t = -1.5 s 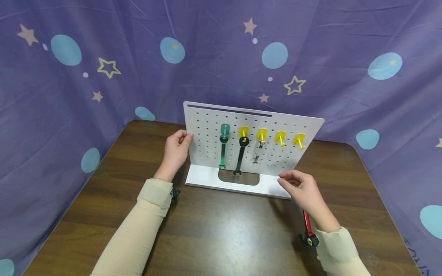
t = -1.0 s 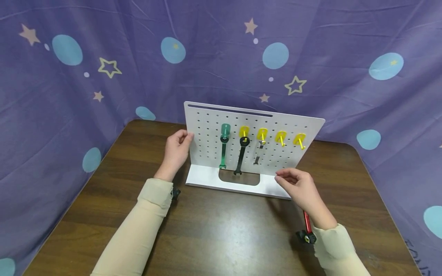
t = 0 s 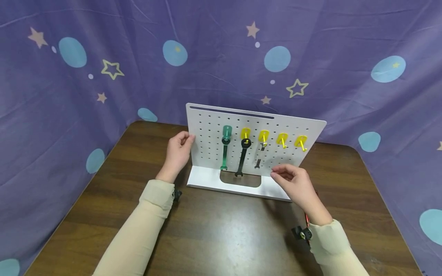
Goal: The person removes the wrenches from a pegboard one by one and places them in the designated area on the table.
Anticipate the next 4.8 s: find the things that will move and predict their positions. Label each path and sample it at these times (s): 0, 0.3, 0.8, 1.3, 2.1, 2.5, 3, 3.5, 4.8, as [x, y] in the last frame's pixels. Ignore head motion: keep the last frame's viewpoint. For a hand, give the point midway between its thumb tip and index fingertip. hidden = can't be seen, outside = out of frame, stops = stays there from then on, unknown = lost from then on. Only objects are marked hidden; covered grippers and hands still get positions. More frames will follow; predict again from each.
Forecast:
small silver wrench with white tape: [260, 155] [260, 155] [260, 155] [260, 155] [260, 154] [261, 157] [260, 163] stops
right hand: [267, 172] [265, 171] [262, 164] [257, 159] [254, 156] [254, 158] [254, 163] stops

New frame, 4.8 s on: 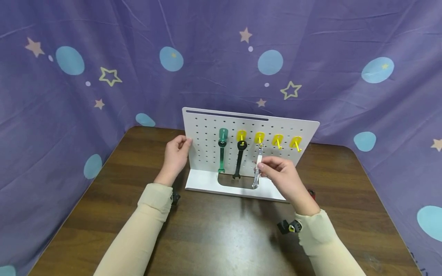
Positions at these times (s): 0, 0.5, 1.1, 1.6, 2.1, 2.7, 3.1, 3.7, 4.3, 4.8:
small silver wrench with white tape: [258, 166] [262, 169] [270, 175] [276, 179] [285, 182] [291, 186] [298, 188] [301, 192] [305, 194] [308, 196]
right hand: [253, 165] [256, 168] [265, 173] [271, 177] [280, 180] [286, 184] [292, 187] [296, 189] [300, 191] [303, 193]

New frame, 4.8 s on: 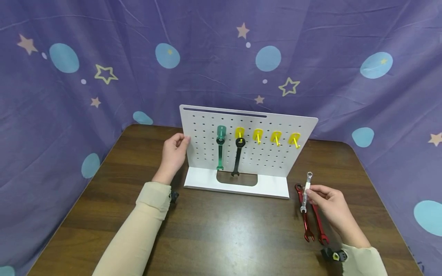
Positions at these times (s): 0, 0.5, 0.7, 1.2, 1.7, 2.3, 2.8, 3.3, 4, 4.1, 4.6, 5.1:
small silver wrench with white tape: [307, 192] [310, 194] [312, 195] [316, 197] [321, 203] [324, 205] [323, 206] [322, 208] stops
right hand: [301, 190] [305, 190] [307, 191] [311, 193] [314, 199] [317, 203] [319, 205] [320, 208] [320, 199] [319, 197] [310, 193] [302, 192]

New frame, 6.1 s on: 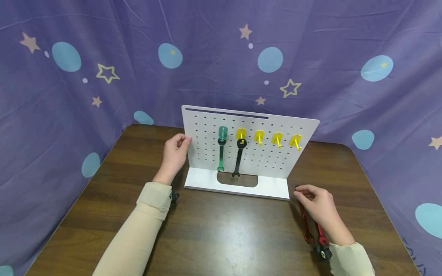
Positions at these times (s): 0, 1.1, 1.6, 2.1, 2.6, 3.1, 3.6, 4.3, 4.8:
right hand: [291, 191] [277, 189] [272, 188] [267, 186] [263, 183] [259, 181] [255, 179] [252, 176] [247, 173]

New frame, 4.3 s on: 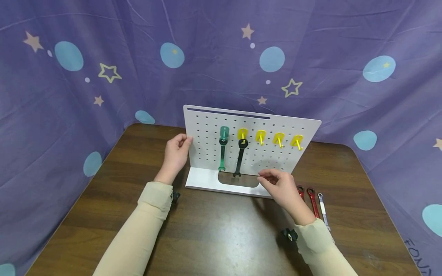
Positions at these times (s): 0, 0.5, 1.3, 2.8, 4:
right hand: [253, 176] [248, 173] [241, 167] [235, 159] [234, 164]

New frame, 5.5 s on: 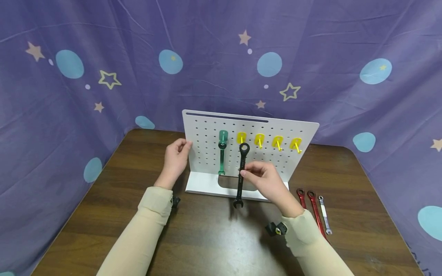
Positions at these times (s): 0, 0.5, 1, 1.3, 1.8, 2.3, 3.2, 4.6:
black combination wrench: [241, 176] [247, 179] [255, 183] [259, 185] [264, 189] [272, 191] [280, 194] [297, 201]
right hand: [235, 172] [241, 175] [250, 180] [253, 181] [260, 184] [267, 185] [275, 188] [292, 193]

